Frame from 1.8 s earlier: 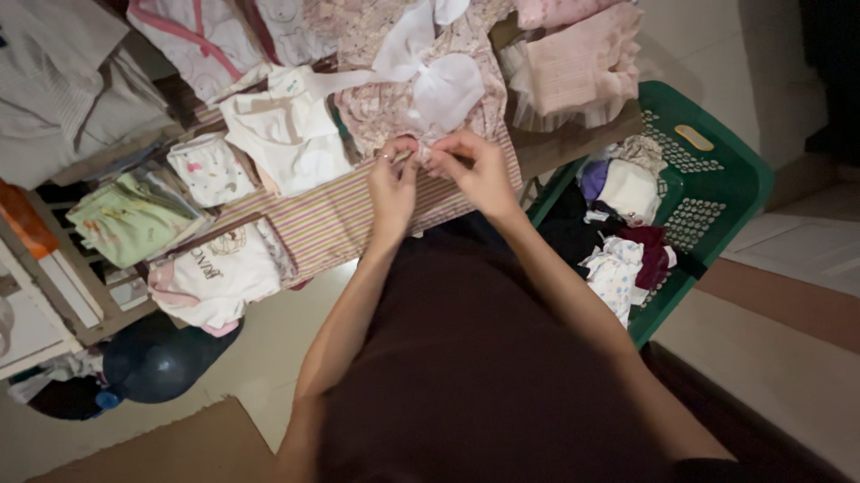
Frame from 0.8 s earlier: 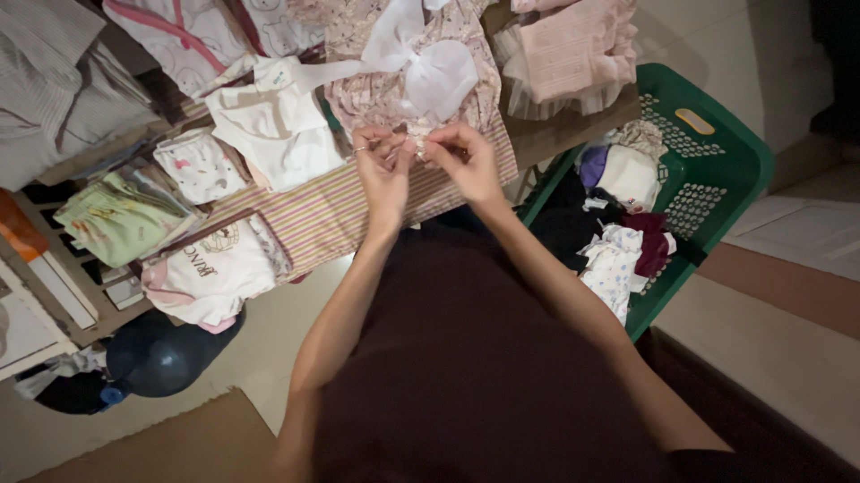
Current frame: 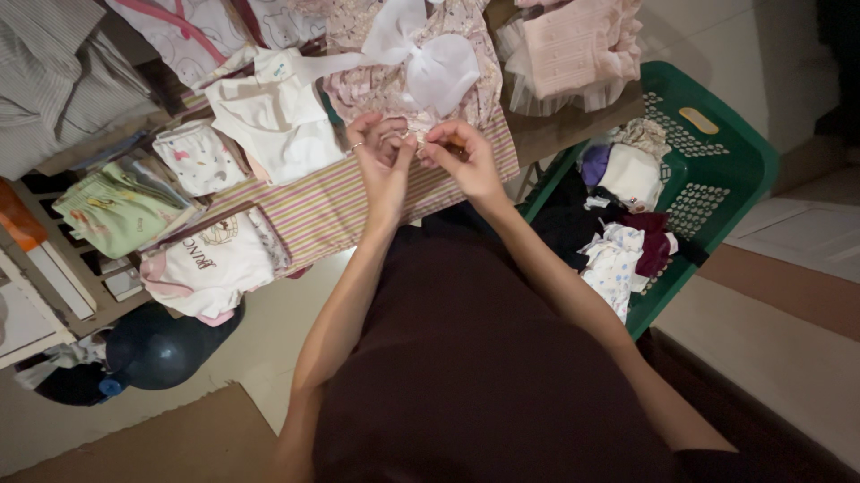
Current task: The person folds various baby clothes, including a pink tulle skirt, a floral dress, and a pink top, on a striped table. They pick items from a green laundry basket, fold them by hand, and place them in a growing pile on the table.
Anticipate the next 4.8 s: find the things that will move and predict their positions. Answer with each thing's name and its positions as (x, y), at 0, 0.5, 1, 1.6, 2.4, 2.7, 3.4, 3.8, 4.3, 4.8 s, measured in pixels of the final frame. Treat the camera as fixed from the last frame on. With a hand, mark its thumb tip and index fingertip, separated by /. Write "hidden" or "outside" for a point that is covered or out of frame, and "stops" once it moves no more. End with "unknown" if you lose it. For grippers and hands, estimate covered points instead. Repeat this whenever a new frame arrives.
floral baby dress with white collar and bow: (411, 54) (412, 58) (414, 58) (401, 52) outside (446, 21) (422, 128) (422, 126) (415, 123) (414, 115)
left hand: (411, 140)/(378, 117) (412, 146)/(379, 117) (419, 150)/(401, 124) (355, 134)/(322, 123) outside unknown
right hand: (430, 149)/(430, 137) (432, 147)/(429, 141) (435, 140)/(436, 134) (485, 121)/(491, 120) outside outside (496, 176)/(506, 160) (449, 54)/(450, 15) (460, 49)/(452, 20) (449, 14)/outside

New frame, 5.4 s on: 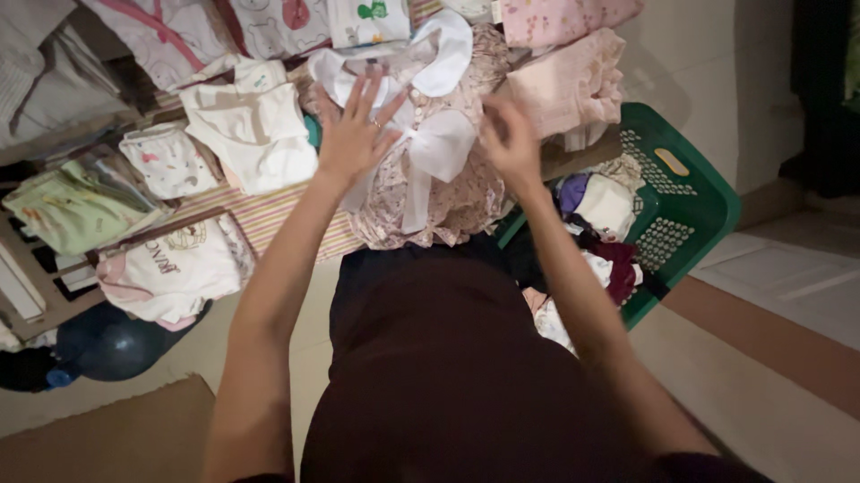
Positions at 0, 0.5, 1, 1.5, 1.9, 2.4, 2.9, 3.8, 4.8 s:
pink baby top: (567, 83) (563, 85) (435, 155) (414, 208) (341, 258) (344, 216) (376, 121) stops
pink tulle skirt: (578, 134) (578, 134) (578, 134) (578, 134) (578, 134) (578, 134) (578, 134) (578, 134) (506, 242)
left hand: (398, 135)/(399, 95) (399, 154)/(386, 105) (420, 133)/(423, 107) (421, 179)/(401, 123) (351, 100)/(311, 60) (301, 161)/(275, 148) (303, 61)/(305, 53) (407, 164)/(404, 116) (514, 116)/(514, 96)
right hand: (486, 124)/(488, 101) (540, 114)/(541, 130) (501, 171)/(513, 147) (499, 176)/(497, 161) (507, 142)/(519, 72) (600, 112)/(592, 84) (481, 28)/(486, 16) (504, 104)/(513, 87) (610, 193)/(605, 171)

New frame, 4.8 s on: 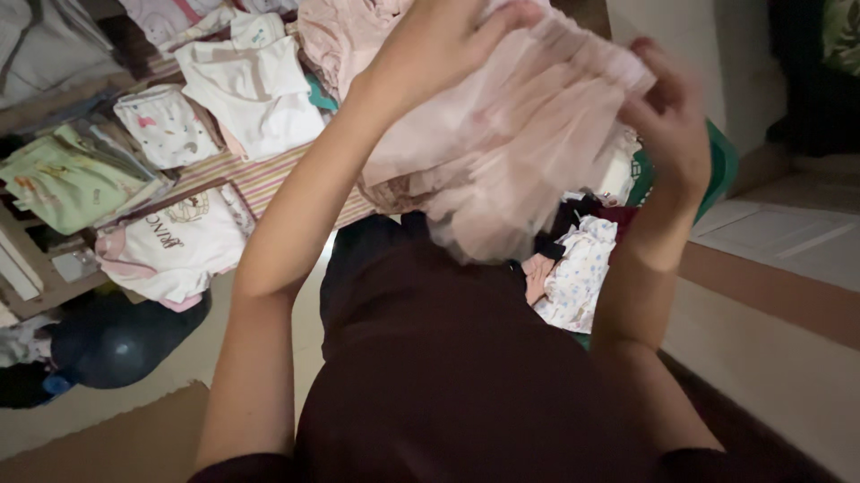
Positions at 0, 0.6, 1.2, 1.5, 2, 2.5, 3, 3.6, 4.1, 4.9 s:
pink tulle skirt: (517, 134) (462, 170) (423, 159) (421, 153) (425, 144) (476, 28) (478, 114) (437, 100) (461, 77) (578, 34)
left hand: (518, 25)/(517, 6) (394, 115)/(384, 90) (369, 112)/(354, 96) (368, 113)/(353, 100) (383, 101)/(354, 88) (484, 63)/outside (468, 103)/(454, 27) (412, 131)/(408, 83) (419, 90)/(395, 104) (383, 92)/(368, 63)
right hand: (618, 110)/(613, 88) (516, 87)/(525, 48) (461, 89)/(469, 78) (462, 90)/(469, 79) (467, 84)/(471, 77) (487, 90)/(491, 43) (499, 75)/(508, 23) (468, 123)/(464, 92) (468, 111)/(470, 109) (587, 72)/(596, 71)

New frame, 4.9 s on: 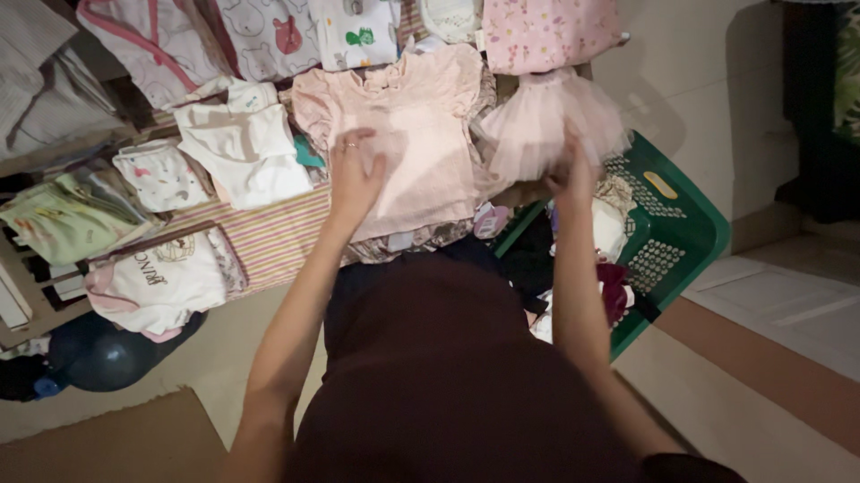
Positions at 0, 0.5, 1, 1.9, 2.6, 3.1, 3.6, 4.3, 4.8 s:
pink baby top: (406, 145) (395, 150) (397, 149) (447, 51) (406, 171) (402, 158) (412, 169) (402, 167) (405, 162)
left hand: (380, 158)/(368, 132) (327, 97)/(315, 75) (418, 79)/(427, 50) unknown
right hand: (574, 143)/(584, 140) (443, 157)/(460, 138) (447, 156)/(459, 151) (542, 141)/(546, 119) (487, 214)/(492, 202) (483, 170)/(489, 163) (486, 185)/(494, 182) (455, 150)/(447, 116) (444, 155)/(446, 131)

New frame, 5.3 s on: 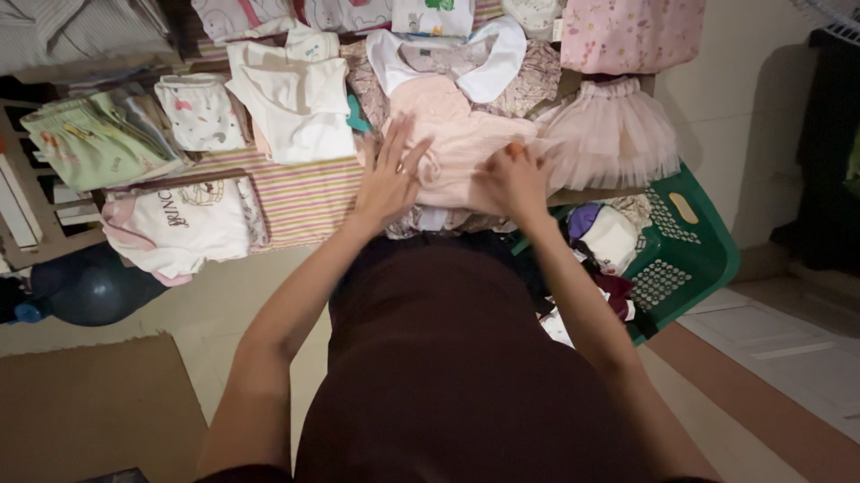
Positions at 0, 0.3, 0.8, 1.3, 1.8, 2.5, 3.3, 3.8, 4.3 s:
pink baby top: (460, 150) (466, 155) (455, 172) (467, 171) (512, 117) (465, 168) (473, 163) (430, 139) (327, 133)
left hand: (417, 175)/(428, 136) (447, 111)/(431, 72) (396, 169)/(414, 142) (404, 178)/(422, 157) (442, 84)/(456, 66) (452, 171)/(443, 166) (460, 161)/(461, 149) (314, 146)/(329, 109) (284, 155)/(256, 106)
right hand: (481, 171)/(494, 163) (519, 133)/(518, 110) (520, 181)/(517, 165) (425, 202)/(437, 153) (541, 141)/(524, 118) (474, 181)/(469, 176) (477, 181)/(480, 169) (418, 164)/(429, 121) (300, 152)/(295, 111)

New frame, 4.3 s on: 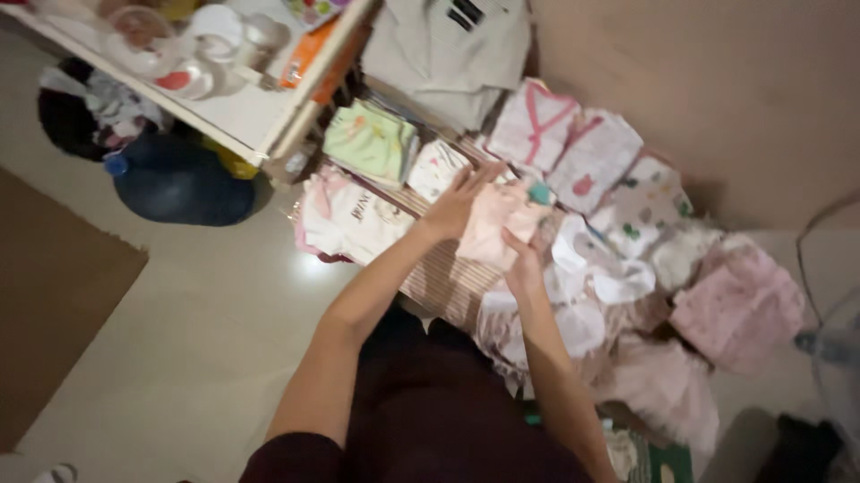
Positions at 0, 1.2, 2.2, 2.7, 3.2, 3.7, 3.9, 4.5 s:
floral baby dress with white collar and bow: (564, 298) (564, 298) (564, 298) (564, 298) (564, 298) (648, 372) (657, 378) (678, 374)
pink baby top: (497, 223) (501, 191) (511, 186) (514, 208) (495, 203) stops
left hand: (485, 220)/(505, 184) (516, 180)/(519, 146) (520, 165)/(528, 145) (531, 185)/(541, 159) (565, 277)/(586, 248) (665, 320)/(691, 307) (670, 324)/(696, 306) (612, 313)/(631, 298)
right hand: (503, 231)/(520, 205) (513, 196)/(545, 185) (524, 170)/(541, 151) (554, 227)/(579, 210) (590, 388)/(616, 386) (596, 381)/(625, 376) (595, 382)/(625, 378) (635, 363)/(646, 353)

